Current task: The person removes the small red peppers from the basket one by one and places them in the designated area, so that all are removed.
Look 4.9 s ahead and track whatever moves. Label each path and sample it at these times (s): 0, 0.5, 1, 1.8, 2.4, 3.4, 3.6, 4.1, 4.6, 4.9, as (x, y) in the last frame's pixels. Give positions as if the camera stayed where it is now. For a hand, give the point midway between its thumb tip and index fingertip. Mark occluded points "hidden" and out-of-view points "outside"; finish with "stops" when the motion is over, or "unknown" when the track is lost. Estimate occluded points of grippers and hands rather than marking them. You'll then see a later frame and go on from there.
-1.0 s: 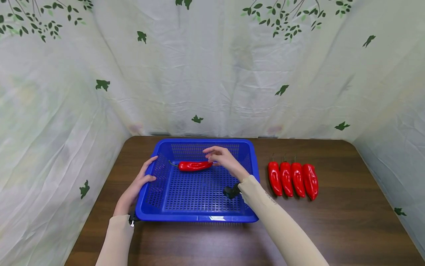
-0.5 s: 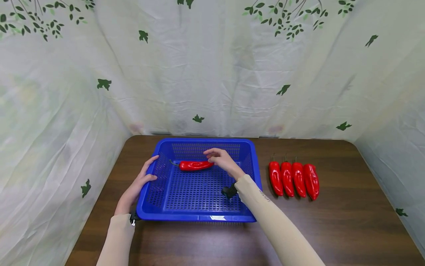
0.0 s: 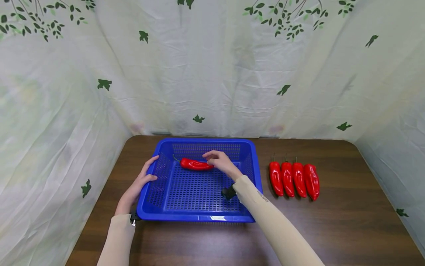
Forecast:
red pepper: (196, 166) (194, 167) (190, 174) (189, 175) (189, 175) (192, 177) (194, 174) (201, 169) (212, 165) (221, 163)
right hand: (200, 160) (196, 164) (191, 173) (182, 171) (178, 172) (181, 172) (183, 170) (191, 164) (202, 155) (211, 154)

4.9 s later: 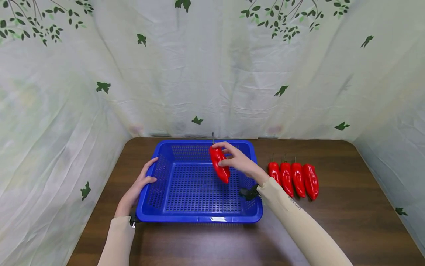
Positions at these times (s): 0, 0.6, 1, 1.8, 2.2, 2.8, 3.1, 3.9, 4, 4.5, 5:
red pepper: (220, 164) (234, 162) (243, 163) (268, 164) (280, 166) (297, 167) (305, 169) (324, 176) (325, 178) (325, 182) (324, 183)
right hand: (210, 155) (224, 152) (235, 152) (259, 152) (272, 154) (289, 155) (297, 156) (316, 163) (318, 164) (318, 168) (316, 170)

